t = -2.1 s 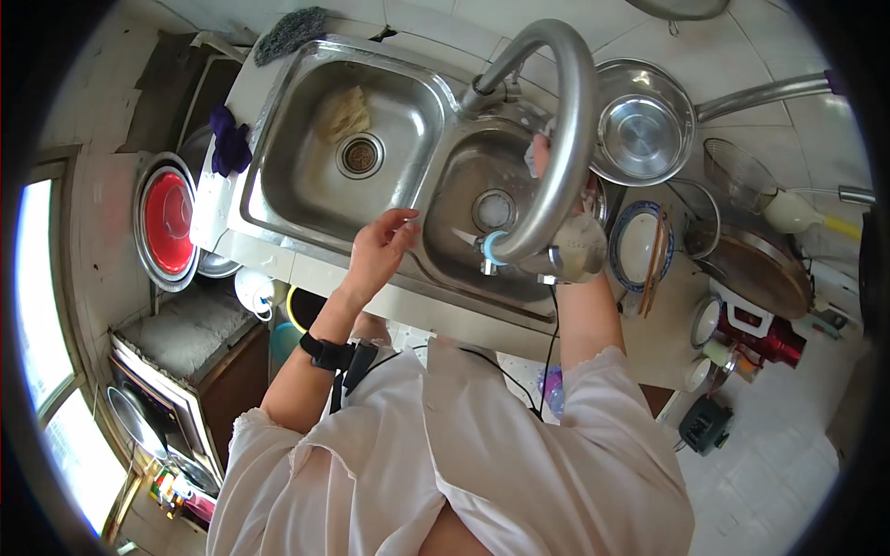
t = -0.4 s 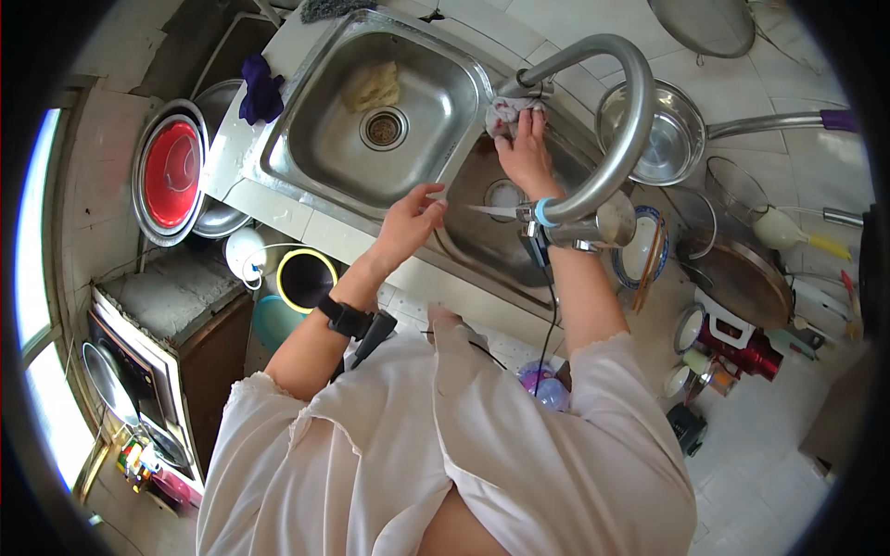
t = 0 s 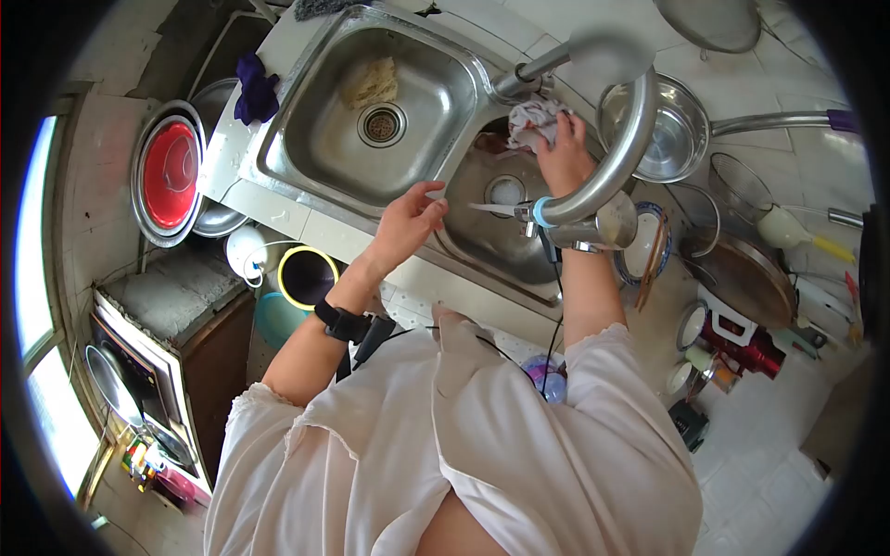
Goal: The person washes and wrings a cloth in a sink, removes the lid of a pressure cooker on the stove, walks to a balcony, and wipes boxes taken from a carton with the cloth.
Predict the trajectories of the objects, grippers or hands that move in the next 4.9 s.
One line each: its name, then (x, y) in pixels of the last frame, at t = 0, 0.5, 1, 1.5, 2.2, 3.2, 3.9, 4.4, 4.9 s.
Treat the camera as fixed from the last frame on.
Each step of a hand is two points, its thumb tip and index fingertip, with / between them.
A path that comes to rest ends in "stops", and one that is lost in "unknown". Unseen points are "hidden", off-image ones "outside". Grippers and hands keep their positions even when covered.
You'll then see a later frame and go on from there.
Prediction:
white and pink patterned cloth: (535, 124) (545, 196) (550, 260) (460, 207) (499, 194) (344, 153) (361, 106) (395, 95) (354, 114)
left hand: (445, 204)/(444, 189) (524, 201)/(524, 179) (486, 207)/(485, 194) (437, 194)/(438, 181) (512, 216)/(513, 198) (321, 131)/(322, 88) (336, 109)/(344, 74) (385, 102)/(391, 68) (338, 137)/(366, 143)
right hand: (545, 138)/(563, 115) (591, 218)/(603, 199) (551, 299)/(565, 286) (463, 217)/(473, 221) (593, 238)/(582, 232) (368, 98)/(368, 98) (403, 105)/(411, 91) (412, 99)/(417, 89) (383, 81)/(359, 76)

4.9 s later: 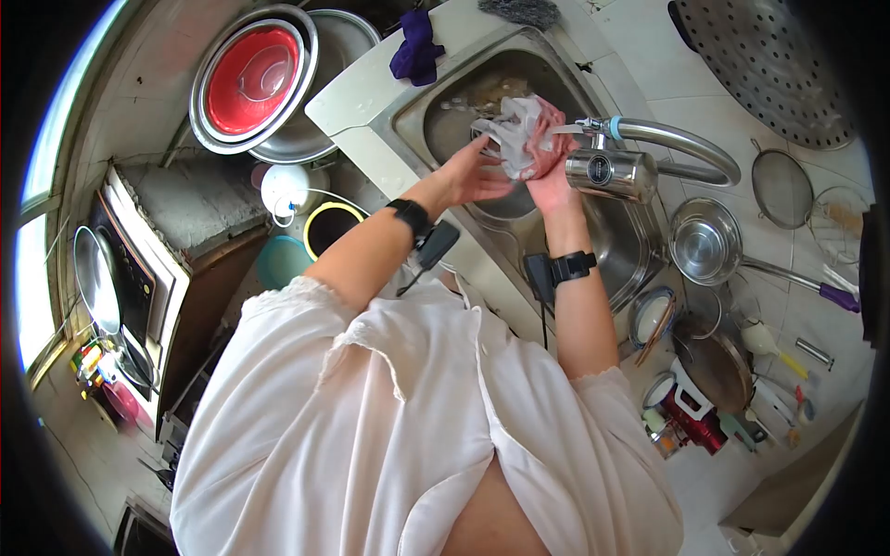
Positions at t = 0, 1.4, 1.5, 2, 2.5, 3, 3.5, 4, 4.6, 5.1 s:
white and pink patterned cloth: (523, 135) (519, 142) (524, 141) (532, 142) (518, 125) (536, 146) (554, 126) (532, 163) (551, 131) (542, 146)
left hand: (492, 142)/(507, 158) (498, 111)/(510, 79) (492, 106)/(496, 79) (504, 107)/(528, 114) (515, 108)/(524, 113) (533, 118)/(527, 122) (554, 104)/(554, 117) (549, 123)/(540, 129) (547, 107)/(551, 112) (560, 130)/(557, 113)
right hand: (573, 132)/(551, 112) (596, 166)/(611, 155) (581, 171)/(589, 160) (556, 130)/(537, 135) (528, 104)/(522, 111) (548, 127)/(529, 129) (569, 115)/(551, 111) (557, 129)/(533, 130) (553, 110)/(554, 107) (661, 176)/(656, 167)

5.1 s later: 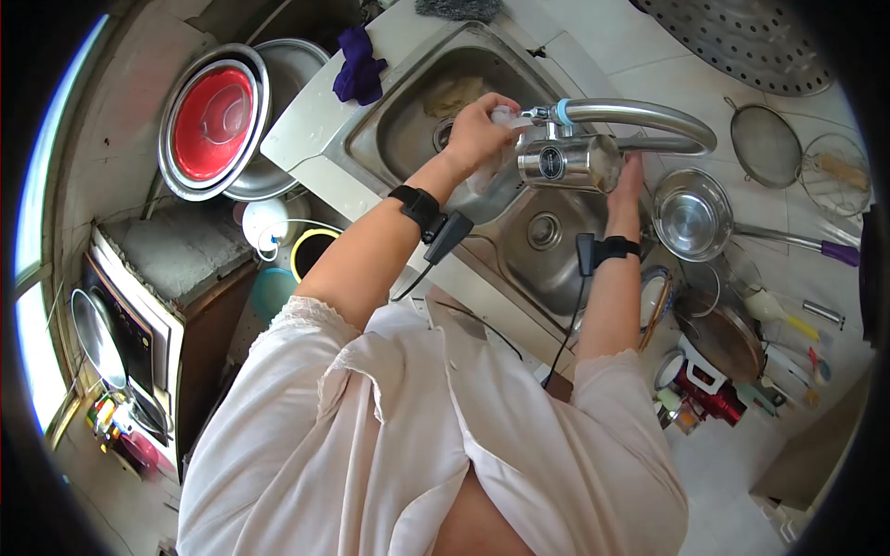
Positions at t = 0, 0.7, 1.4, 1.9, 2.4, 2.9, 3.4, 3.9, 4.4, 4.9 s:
white and pink patterned cloth: (498, 145) (459, 123) (479, 138) (492, 149) (465, 145) (492, 111) (488, 156) (446, 140) (443, 151) (441, 161)
left hand: (513, 125)/(508, 107) (454, 103)/(474, 113) (534, 122)/(534, 109) (498, 114)/(494, 117) (464, 124)/(483, 138) (548, 112)/(543, 99) (474, 116)/(480, 131) (431, 121)/(435, 133) (441, 130)/(440, 139) (423, 128)/(437, 135)
right hand: (635, 153)/(628, 144) (443, 123)/(469, 113) (520, 133)/(519, 123) (629, 147)/(619, 140) (463, 121)/(472, 116) (625, 168)/(622, 162) (551, 153)/(553, 144) (442, 109)/(447, 107) (453, 129)/(438, 128) (470, 134)/(451, 135)

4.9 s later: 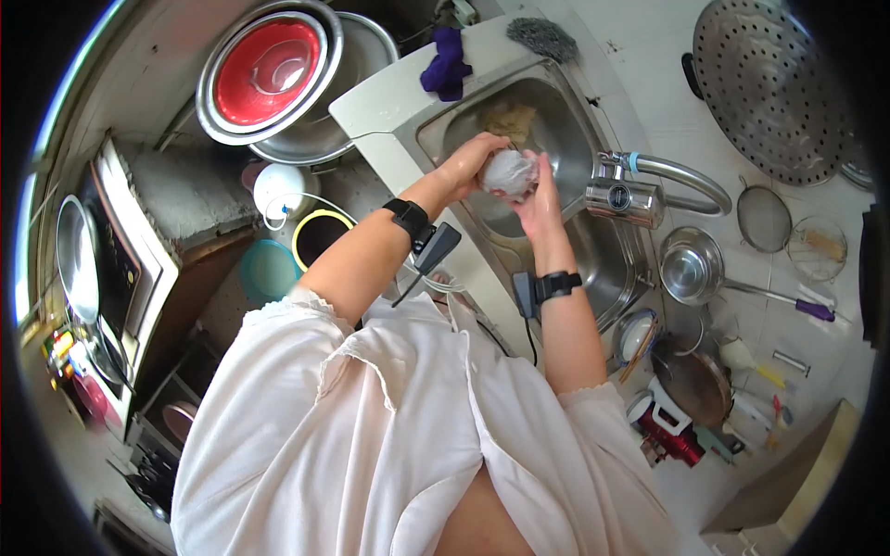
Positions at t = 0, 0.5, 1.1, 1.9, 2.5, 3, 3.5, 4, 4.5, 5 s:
white and pink patterned cloth: (509, 172) (506, 240) (500, 321) outside outside outside outside outside outside outside
left hand: (505, 139)/(513, 149) (563, 246)/(558, 239) (464, 342)/(437, 330) (326, 551)/(318, 547) outside outside outside stops
right hand: (542, 156)/(519, 153) (580, 236)/(560, 227) (557, 298)/(537, 282) outside outside outside outside outside outside outside

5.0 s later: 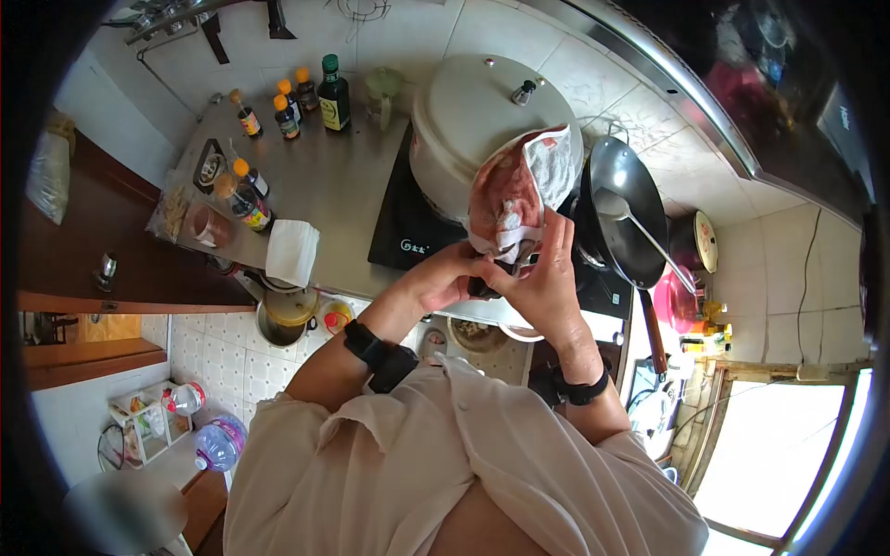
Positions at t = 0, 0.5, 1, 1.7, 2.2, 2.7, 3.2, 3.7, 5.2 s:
white and pink patterned cloth: (519, 192) (540, 198) (563, 211) (575, 249) (617, 356) (633, 538) (615, 538) (615, 519) (406, 364)
pressure cooker lid with black handle: (498, 120) (503, 120) (500, 118) (506, 111) (585, 161) (696, 430) (653, 509) (654, 496) (657, 494)
left hand: (488, 264)/(504, 245) (513, 256)/(514, 258) (516, 267)/(509, 261) (515, 261)/(509, 262) (448, 264)/(459, 280) (503, 361)/(504, 363) (563, 439)/(562, 438) (560, 447)/(562, 447) (416, 343)/(420, 332)
right hand: (484, 269)/(539, 208) (533, 279)/(566, 207) (567, 251)/(588, 215) (596, 224)/(591, 212) (652, 347)/(660, 310) (648, 541)/(657, 529) (633, 540)/(634, 541) (636, 526)/(635, 523) (408, 347)/(397, 367)

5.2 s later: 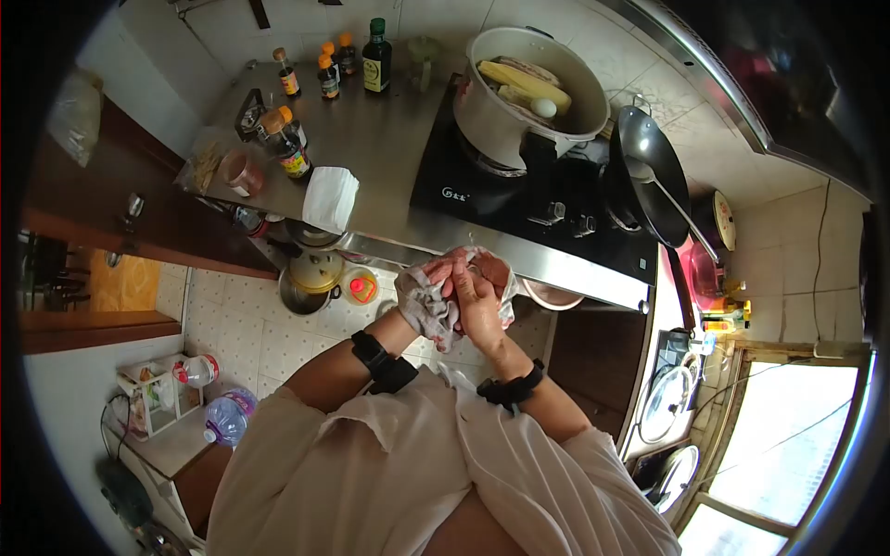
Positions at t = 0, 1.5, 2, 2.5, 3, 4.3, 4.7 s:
white and pink patterned cloth: (452, 293) (390, 257) (293, 411) (264, 542) outside outside outside
left hand: (462, 274)/(465, 266) (424, 237)/(411, 201) (268, 405)/(273, 370) (255, 529)/(250, 527) outside outside outside
right hand: (459, 266)/(445, 292) (462, 246)/(469, 239) (369, 322)/(388, 333) (244, 499)/(259, 493) (205, 514)/(216, 507) outside outside

